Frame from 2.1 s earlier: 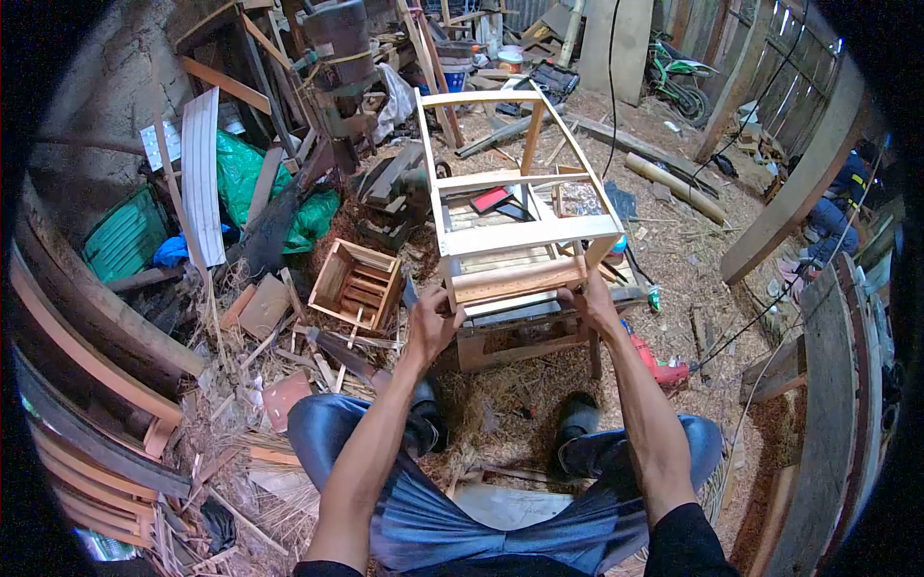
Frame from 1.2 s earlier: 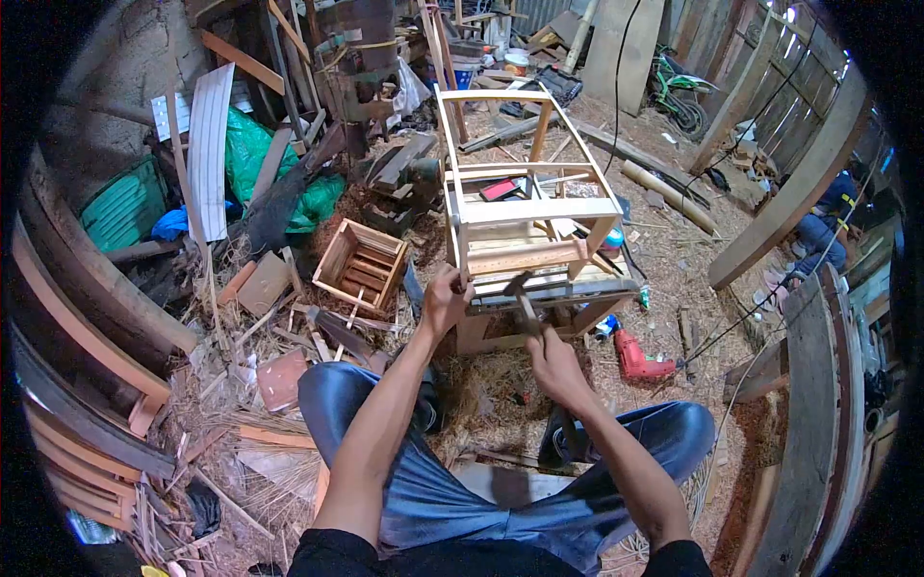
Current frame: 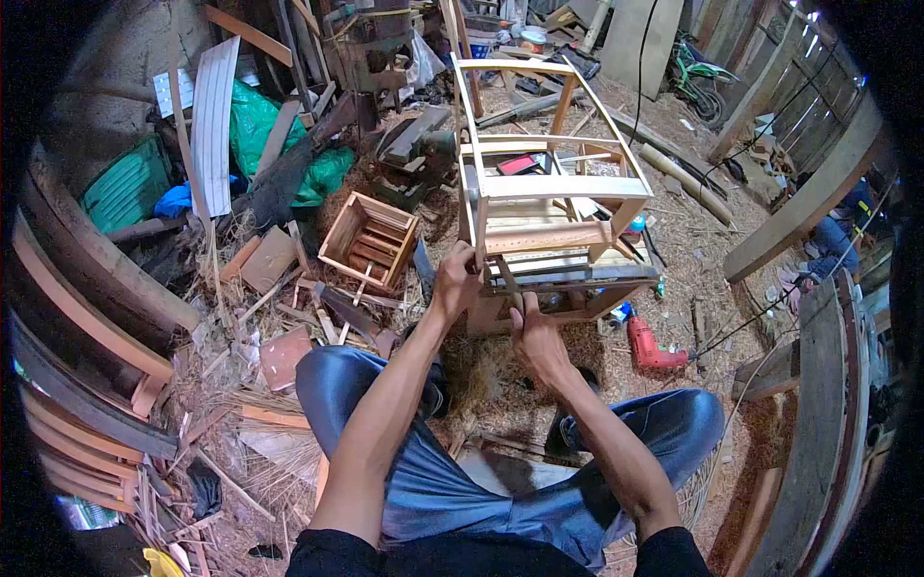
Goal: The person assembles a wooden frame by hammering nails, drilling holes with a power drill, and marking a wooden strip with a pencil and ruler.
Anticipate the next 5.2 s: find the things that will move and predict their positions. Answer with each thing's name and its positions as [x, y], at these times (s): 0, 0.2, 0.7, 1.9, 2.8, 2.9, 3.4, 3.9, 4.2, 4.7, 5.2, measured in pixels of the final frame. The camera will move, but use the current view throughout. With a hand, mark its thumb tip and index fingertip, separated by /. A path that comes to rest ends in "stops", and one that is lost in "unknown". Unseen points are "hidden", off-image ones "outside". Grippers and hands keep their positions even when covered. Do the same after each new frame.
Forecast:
hammer with wooden handle: [518, 301] [517, 301] [516, 302] [577, 337] [603, 333] [611, 329] [621, 327] [547, 317] [525, 308] [520, 305] [515, 304]
left hand: [478, 264]/[485, 244] [479, 265]/[486, 246] [480, 264]/[485, 247] [485, 271]/[486, 240] [539, 275]/[536, 261] [537, 270]/[537, 258] [534, 258]/[530, 250] [482, 282]/[470, 246] [475, 276]/[479, 243] [470, 275]/[480, 242] [468, 269]/[480, 230]
right hand: [513, 308]/[522, 301] [514, 308]/[522, 302] [514, 311]/[522, 305] [569, 319]/[565, 330] [600, 324]/[604, 328] [607, 319]/[610, 323] [615, 312]/[621, 318] [545, 330]/[554, 315] [526, 319]/[530, 305] [518, 312]/[523, 300] [513, 315]/[520, 304]

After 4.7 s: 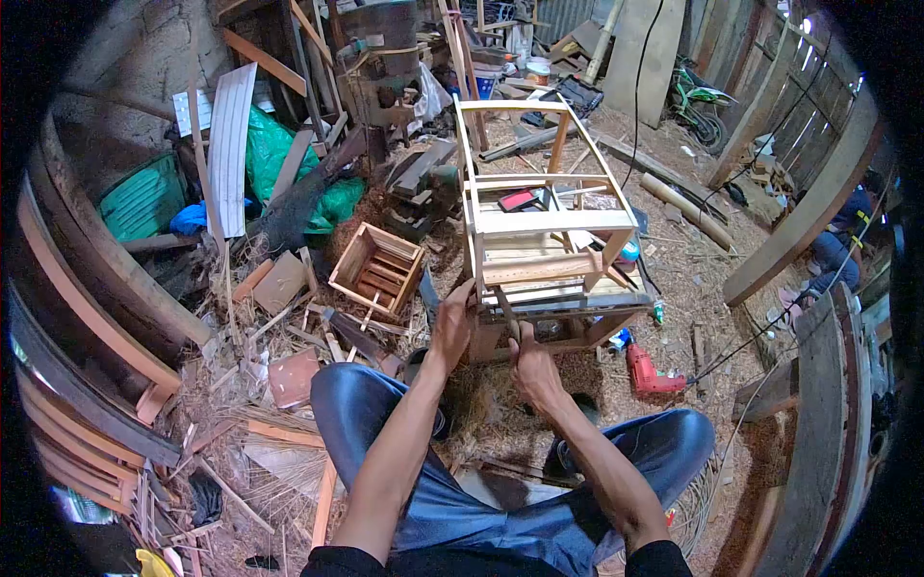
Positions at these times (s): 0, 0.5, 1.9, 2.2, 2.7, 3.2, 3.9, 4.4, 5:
hammer with wooden handle: [515, 332] [511, 331] [519, 330] [514, 335] [523, 367] [506, 346] [511, 339] [504, 333] [504, 333]
right hand: [513, 338]/[518, 327] [509, 340]/[516, 330] [513, 338]/[522, 335] [508, 340]/[518, 333] [524, 363]/[524, 374] [503, 341]/[497, 352] [506, 359]/[522, 331] [502, 354]/[512, 323] [502, 354]/[514, 324]

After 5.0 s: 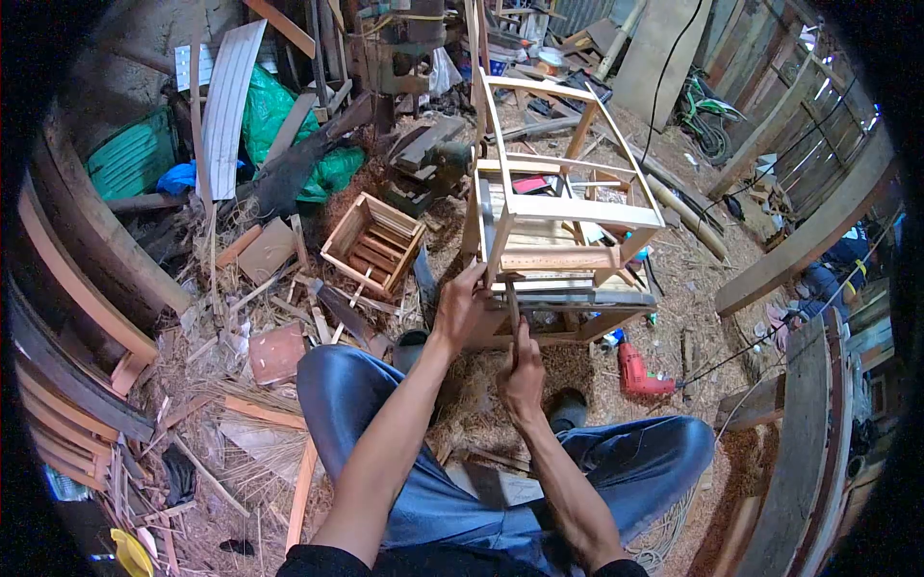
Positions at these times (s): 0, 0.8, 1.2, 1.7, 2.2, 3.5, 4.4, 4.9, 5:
wooden frame: [563, 188] [565, 188] [564, 190] [563, 195] [552, 193] [556, 198] [555, 196] [544, 189] [547, 193]
hammer with wooden handle: [515, 322] [521, 324] [541, 350] [618, 316] [617, 336] [593, 323] [594, 319] [644, 334] [661, 323]
left hand: [482, 284]/[491, 262] [482, 283]/[489, 260] [486, 284]/[492, 257] [500, 283]/[490, 259] [485, 283]/[479, 261] [552, 298]/[569, 276] [551, 299]/[567, 276] [570, 292]/[580, 277] [566, 297]/[584, 278]
right hand: [510, 344]/[527, 313] [516, 346]/[533, 317] [530, 354]/[543, 335] [604, 316]/[606, 315] [605, 333]/[609, 330] [583, 333]/[595, 318] [587, 335]/[610, 311] [634, 333]/[640, 328] [652, 316]/[653, 312]

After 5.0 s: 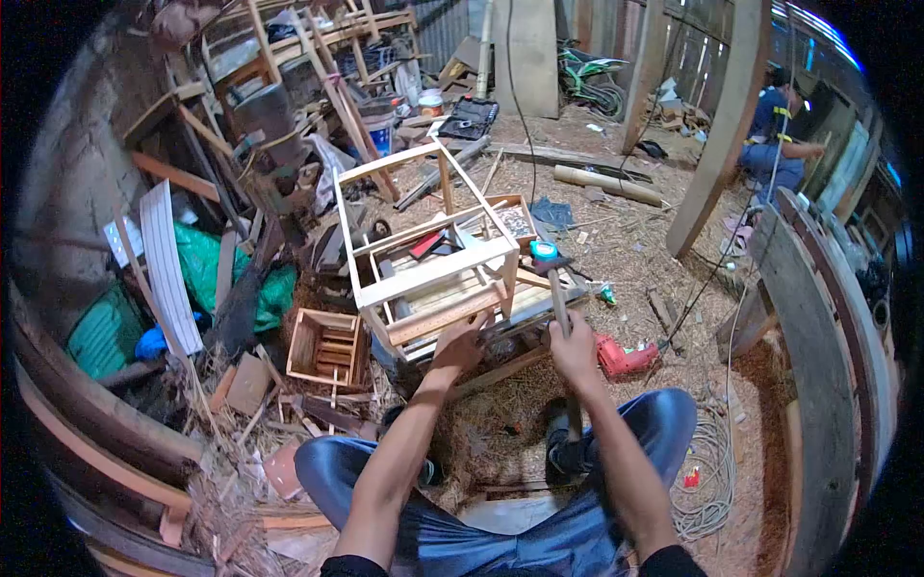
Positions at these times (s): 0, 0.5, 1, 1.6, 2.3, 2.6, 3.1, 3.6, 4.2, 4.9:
wooden frame: [426, 252] [420, 247] [413, 248] [414, 253] [421, 254] [423, 252] [405, 229] [394, 215] [399, 232] [405, 237]
hammer with wooden handle: [563, 320] [537, 312] [552, 331] stops
left hand: [484, 332]/[492, 308] [485, 328]/[487, 308] [481, 333]/[482, 313] [459, 335]/[463, 326] [385, 357]/[392, 346] [390, 352]/[400, 344] [347, 293]/[367, 287] [302, 252]/[330, 262] [319, 273]/[338, 261] [322, 273]/[341, 267]
right hand: [559, 316]/[563, 310] [531, 316]/[535, 310] [514, 314]/[508, 308] [493, 317]/[488, 318] [495, 316]/[496, 317] [496, 315]/[495, 315] [493, 285]/[486, 273] [501, 286]/[496, 263] [493, 314]/[496, 281] [489, 322]/[493, 277]

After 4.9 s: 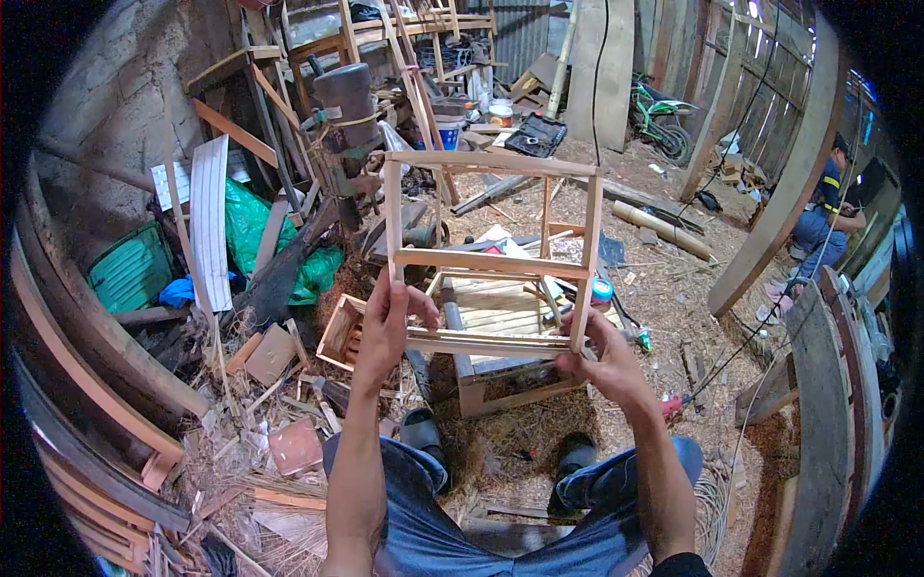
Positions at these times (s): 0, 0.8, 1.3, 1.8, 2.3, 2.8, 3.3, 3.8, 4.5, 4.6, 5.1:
wooden frame: [492, 257] [493, 255] [487, 230] [496, 215] [493, 221] [467, 243] [482, 258] [490, 273] [494, 276] stops
hammer with wooden handle: [603, 373] [603, 373] [603, 373] [603, 373] [603, 373] [603, 373] [603, 373] [603, 373] [595, 359] [609, 356] [568, 426]
left hand: [400, 276]/[417, 272] [400, 276]/[411, 257] [376, 277]/[408, 278] [426, 314]/[405, 269] [420, 325]/[402, 272] [396, 295]/[385, 271] [439, 342]/[426, 321] [486, 394]/[474, 390] [532, 357]/[534, 346] [529, 358]/[528, 349] [526, 351]/[520, 346]
right hand: [558, 359]/[567, 314] [558, 363]/[566, 313] [564, 330]/[568, 286] [578, 310]/[578, 273] [572, 317]/[575, 279] [556, 326]/[555, 287] [547, 343]/[548, 320] [553, 350]/[550, 334] [587, 351]/[597, 346] [601, 349]/[607, 350] [566, 443]/[576, 429]

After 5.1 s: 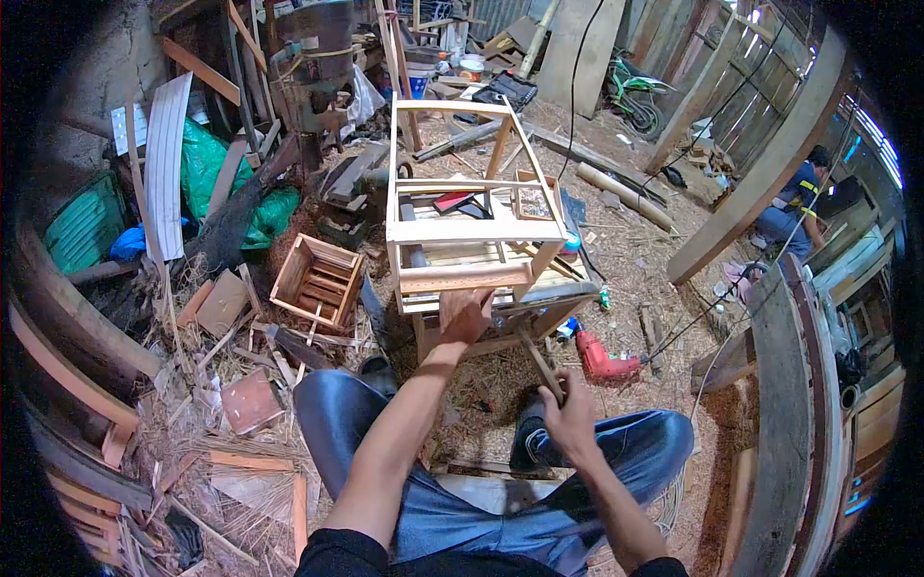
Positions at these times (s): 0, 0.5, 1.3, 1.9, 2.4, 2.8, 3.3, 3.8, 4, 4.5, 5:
hammer with wooden handle: [546, 369] [527, 341] [506, 335] [502, 337] [501, 347] [518, 347] [557, 313] [549, 316] [517, 311] [499, 325] [486, 325]
left hand: [495, 293]/[489, 288] [493, 292]/[491, 286] [494, 292]/[492, 285] [496, 291]/[492, 287] [496, 295]/[493, 289] [484, 307]/[481, 286] [489, 303]/[483, 284] [475, 307]/[474, 289] [409, 319]/[396, 304] [417, 306]/[415, 284] [416, 307]/[416, 283]
right hand: [540, 389]/[549, 375] [535, 375]/[542, 330] [518, 363]/[532, 323] [518, 366]/[529, 331] [515, 364]/[533, 333] [516, 364]/[519, 360] [537, 319]/[547, 318] [538, 322]/[549, 318] [513, 324]/[517, 311] [477, 329]/[493, 326] [477, 332]/[488, 323]

